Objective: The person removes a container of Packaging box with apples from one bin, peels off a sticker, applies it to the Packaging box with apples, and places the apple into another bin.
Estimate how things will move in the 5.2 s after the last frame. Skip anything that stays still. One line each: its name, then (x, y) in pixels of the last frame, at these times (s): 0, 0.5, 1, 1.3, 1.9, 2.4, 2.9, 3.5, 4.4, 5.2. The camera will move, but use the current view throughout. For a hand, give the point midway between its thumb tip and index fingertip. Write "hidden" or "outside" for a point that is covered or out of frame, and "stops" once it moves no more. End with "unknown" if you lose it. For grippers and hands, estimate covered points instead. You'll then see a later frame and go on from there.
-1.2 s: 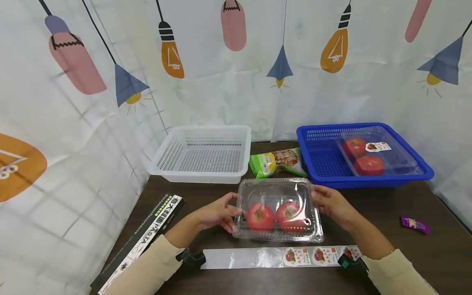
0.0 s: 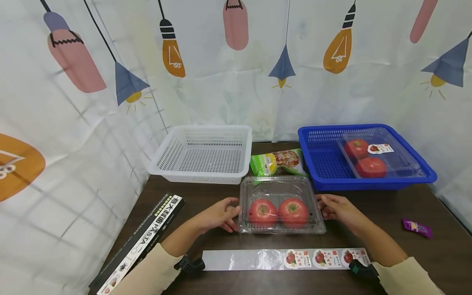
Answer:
white sticker backing strip: (286, 259) (287, 260) (268, 259) (262, 262) (259, 263) (268, 259) (268, 248) (266, 245) (270, 252) (268, 256)
fruit label sticker: (298, 259) (298, 259) (298, 259) (298, 259) (298, 259) (298, 259) (277, 247) (273, 244) (285, 248) (288, 248)
left hand: (233, 208) (233, 258) (243, 263) (237, 263) (247, 265) (256, 256) (266, 240) (265, 233) (257, 250) (253, 258)
right hand: (313, 198) (342, 250) (326, 261) (319, 263) (317, 265) (302, 261) (270, 253) (267, 252) (283, 254) (291, 250)

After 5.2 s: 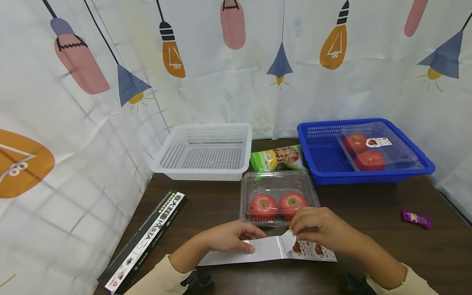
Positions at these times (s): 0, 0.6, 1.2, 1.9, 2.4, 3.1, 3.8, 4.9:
fruit label sticker: (288, 241) (292, 237) (300, 214) (287, 201) (281, 196) stops
left hand: (254, 250) (256, 257) (257, 254) (234, 205) (238, 195) stops
right hand: (290, 241) (292, 229) (293, 206) (278, 196) (270, 192) (268, 194) (266, 195) (272, 185)

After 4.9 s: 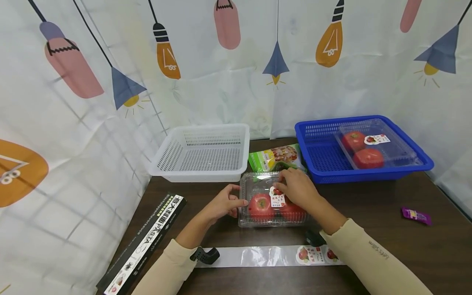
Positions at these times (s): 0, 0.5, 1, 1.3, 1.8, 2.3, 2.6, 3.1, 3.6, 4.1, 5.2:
clear plastic box of red apples: (277, 200) (277, 200) (278, 200) (277, 201) (278, 208) (282, 207) (283, 206) (287, 203) (281, 197) (286, 196) (310, 145)
left hand: (237, 197) (237, 196) (237, 196) (235, 195) (231, 200) (252, 215) (254, 210) (254, 204) (247, 198) (253, 195) (275, 145)
right hand: (271, 185) (272, 195) (271, 195) (276, 182) (292, 189) (300, 200) (300, 204) (327, 171) (396, 143) (396, 143) (398, 139)

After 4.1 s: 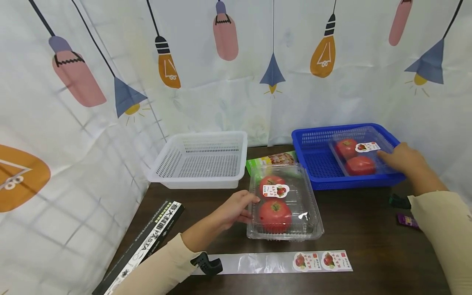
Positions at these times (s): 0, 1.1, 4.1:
clear plastic box of red apples: (282, 202) (305, 152) (329, 153)
left hand: (250, 201) (272, 151) (294, 151)

